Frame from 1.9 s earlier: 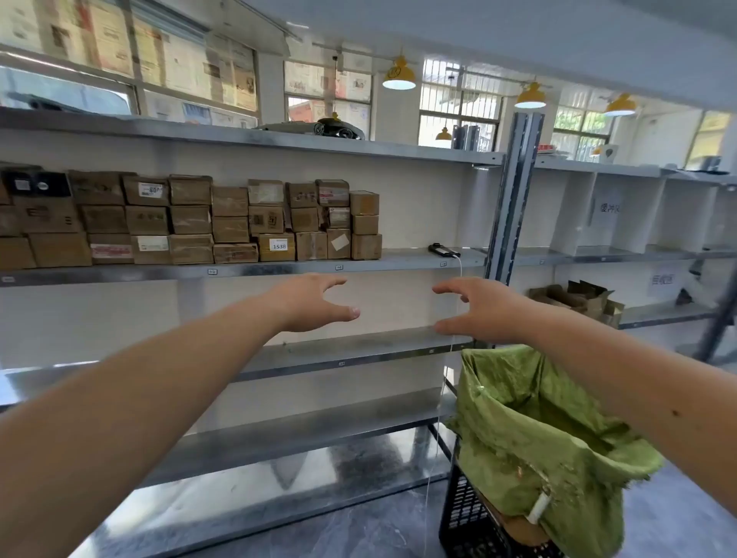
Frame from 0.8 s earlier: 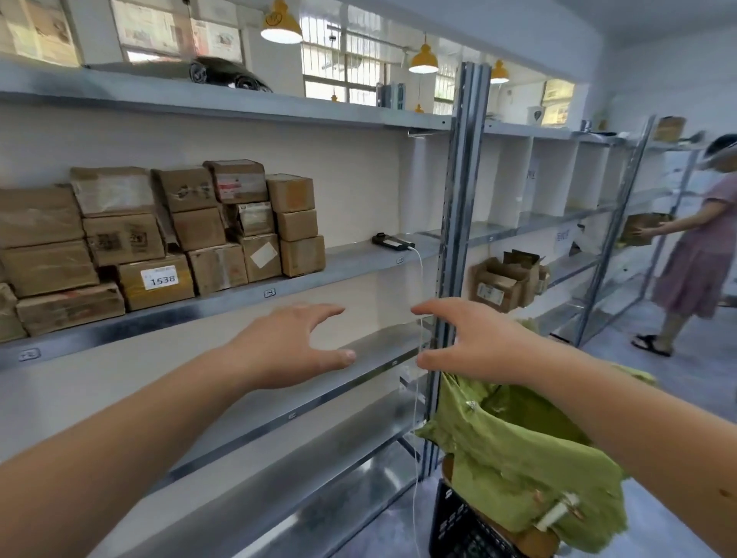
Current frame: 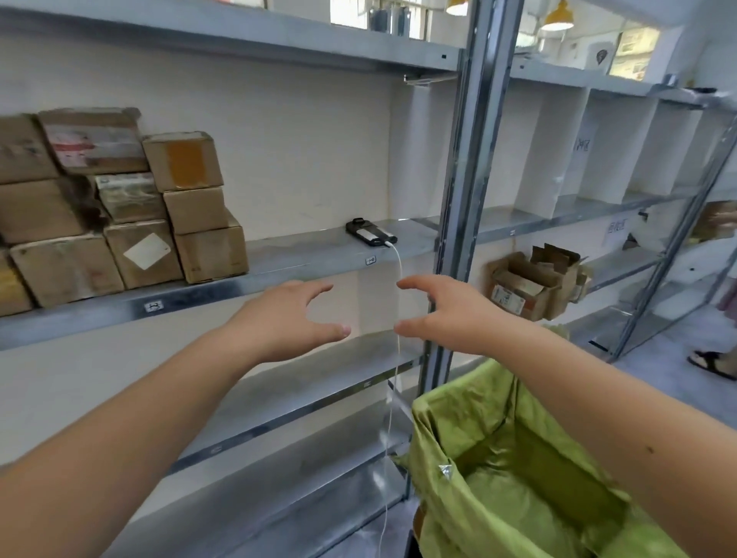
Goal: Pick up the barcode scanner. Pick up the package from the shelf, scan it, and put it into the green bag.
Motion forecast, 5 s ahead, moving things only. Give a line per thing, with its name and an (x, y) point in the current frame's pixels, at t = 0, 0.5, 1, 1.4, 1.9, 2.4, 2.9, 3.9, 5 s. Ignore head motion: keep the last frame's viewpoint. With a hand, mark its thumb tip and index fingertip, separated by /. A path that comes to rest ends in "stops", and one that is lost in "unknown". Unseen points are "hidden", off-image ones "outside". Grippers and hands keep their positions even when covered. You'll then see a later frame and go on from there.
black barcode scanner: (368, 232) (368, 232) (368, 232) (355, 225) (354, 226) (356, 223) (365, 217) (351, 230) (247, 154)
left hand: (350, 325)/(333, 278) (359, 269)/(339, 239) (353, 232)/(334, 213) (344, 237)/(333, 221) (342, 242)/(331, 224) (341, 241)/(326, 222) (341, 238)/(325, 221) (331, 250)/(308, 227) (207, 163)/(172, 118)
right hand: (393, 322)/(396, 274) (377, 270)/(380, 242) (360, 237)/(367, 220) (346, 228)/(367, 227) (344, 229)/(371, 228) (344, 233)/(365, 234) (356, 223)/(375, 226) (351, 234)/(351, 235) (241, 155)/(252, 157)

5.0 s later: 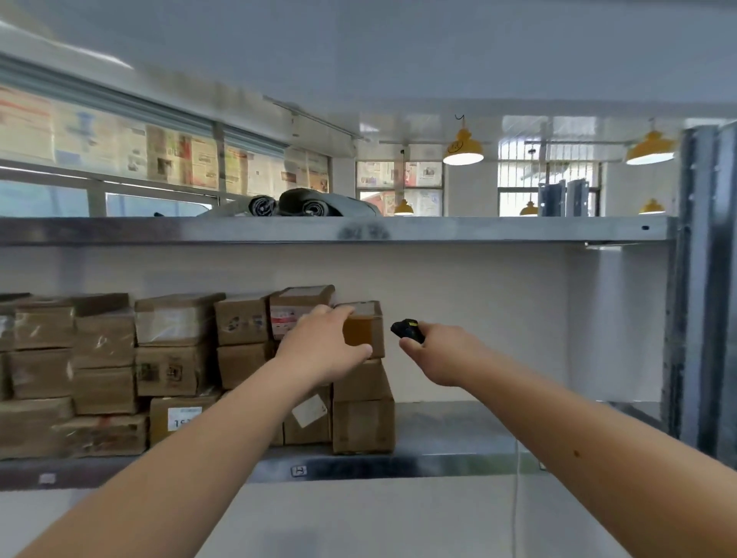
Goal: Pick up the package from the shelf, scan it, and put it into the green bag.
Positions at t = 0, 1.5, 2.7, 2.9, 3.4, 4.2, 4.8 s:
black barcode scanner: (409, 331) (452, 331) (590, 475) (584, 507) (584, 513) outside outside
cardboard package with orange tape: (362, 328) (398, 298) (484, 398) (475, 397) (471, 397) (577, 507) outside
left hand: (371, 344)/(352, 302) (406, 321)/(380, 275) (521, 464)/(469, 366) (506, 459)/(467, 368) (492, 458)/(463, 368) outside/(553, 449) outside
right hand: (403, 335)/(413, 332) (445, 336)/(448, 336) (594, 490)/(583, 467) (586, 523)/(580, 504) (586, 530)/(579, 504) outside outside

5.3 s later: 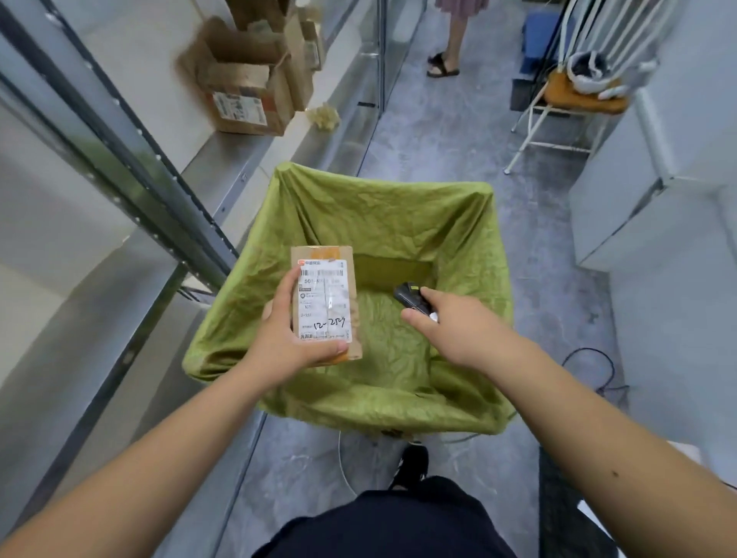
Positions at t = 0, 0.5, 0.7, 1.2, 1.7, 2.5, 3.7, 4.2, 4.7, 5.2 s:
black barcode scanner: (413, 299) (409, 291) (406, 301) (399, 322) (394, 321) (394, 305) outside outside hidden hidden
cardboard package with orange tape: (325, 303) (349, 295) (356, 320) (358, 397) (360, 393) (360, 393) hidden hidden hidden hidden
left hand: (345, 349)/(303, 265) (358, 325)/(339, 266) (345, 347)/(348, 291) (332, 393)/(354, 381) (347, 374)/(356, 356) (358, 325)/(341, 285) outside unknown
right hand: (404, 308)/(419, 296) (400, 295)/(414, 305) (394, 301)/(412, 314) (388, 320)/(406, 331) (382, 320)/(403, 326) (390, 315)/(401, 312) outside outside unknown

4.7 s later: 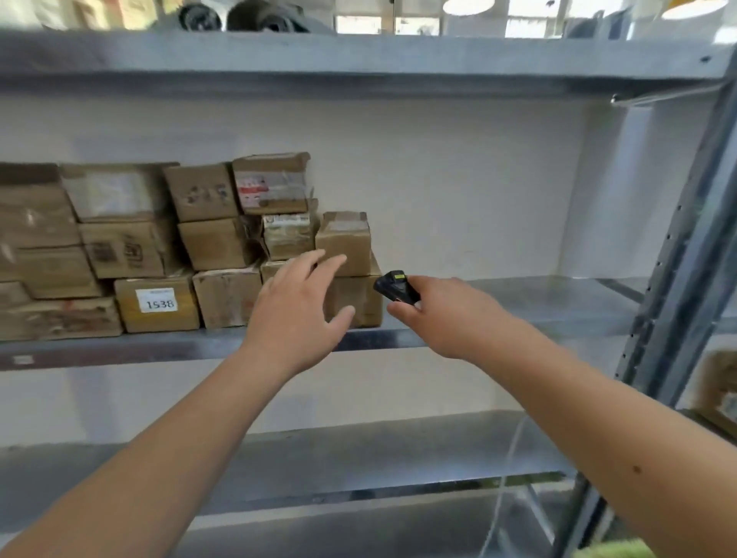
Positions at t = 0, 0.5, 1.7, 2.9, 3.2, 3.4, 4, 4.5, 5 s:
black barcode scanner: (397, 288) (395, 238) (430, 232) (424, 273) (407, 298) (403, 309) (368, 385) (406, 495) outside
long cardboard package with white label: (344, 242) (344, 242) (377, 244) (387, 250) (389, 254) (382, 256) (358, 280) (368, 378) outside
left hand: (350, 304)/(337, 253) (362, 237)/(336, 205) (346, 236)/(352, 231) (377, 273)/(346, 206) (376, 284)/(350, 218) (369, 289)/(344, 221) (339, 321)/(316, 242) (347, 423)/(326, 317) outside/(553, 514)
right hand: (391, 300)/(408, 304) (388, 246)/(402, 249) (425, 240)/(437, 244) (422, 279)/(427, 286) (403, 305)/(415, 313) (397, 316)/(416, 330) (353, 397)/(387, 416) (380, 522)/(419, 519) outside

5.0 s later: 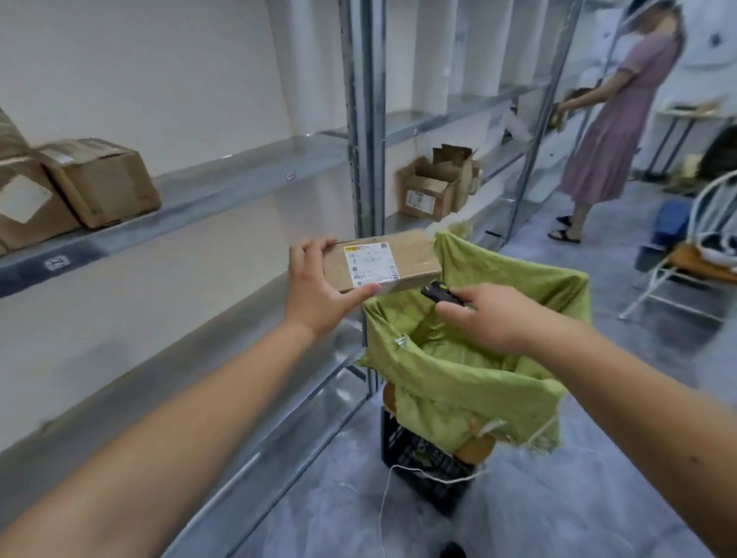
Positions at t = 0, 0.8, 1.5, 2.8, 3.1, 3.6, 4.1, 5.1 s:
black barcode scanner: (442, 295) (512, 304) (487, 336) (481, 331) (479, 330) (445, 331) (284, 366) (126, 163)
long cardboard package with white label: (381, 262) (474, 299) (452, 373) (455, 388) (455, 388) hidden hidden hidden
left hand: (378, 290)/(338, 244) (469, 313)/(443, 289) (444, 373)/(434, 363) (459, 340)/(457, 331) (459, 341)/(446, 324) (424, 357)/(397, 332) (262, 410)/(220, 376) (117, 204)/(62, 156)
right hand: (436, 301)/(442, 300) (507, 305)/(511, 317) (480, 332)/(491, 352) (475, 329)/(486, 339) (474, 331)/(482, 338) (443, 337)/(451, 338) (278, 384)/(289, 367) (127, 179)/(148, 177)

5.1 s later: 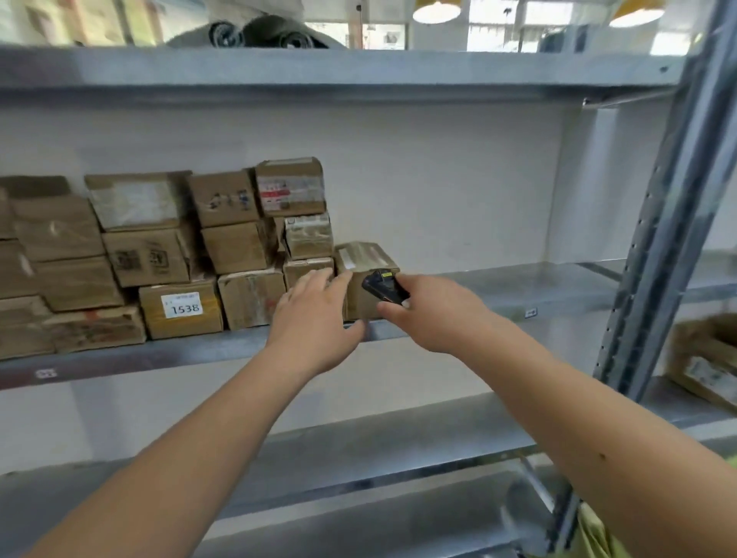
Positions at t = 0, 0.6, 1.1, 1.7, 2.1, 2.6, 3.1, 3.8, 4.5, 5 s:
black barcode scanner: (385, 286) (405, 249) (411, 260) (441, 259) (446, 264) (445, 264) (446, 271) (449, 320) (507, 345) outside
cardboard package with taped-over label: (364, 274) (364, 274) (372, 279) (392, 281) (394, 279) (400, 272) (404, 262) (409, 253) (446, 279) (626, 506)
left hand: (364, 316)/(345, 267) (382, 273)/(355, 239) (381, 267)/(357, 249) (398, 256)/(364, 248) (409, 260)/(391, 264) (420, 264)/(391, 229) (420, 284)/(387, 227) (414, 303)/(397, 229) (447, 336)/(422, 252) outside/(616, 451)
right hand: (380, 302)/(396, 300) (401, 260)/(409, 257) (405, 267)/(417, 271) (432, 265)/(447, 271) (440, 272)/(455, 276) (436, 268)/(450, 283) (442, 275)/(452, 289) (440, 325)/(465, 342) (496, 354)/(515, 367) outside

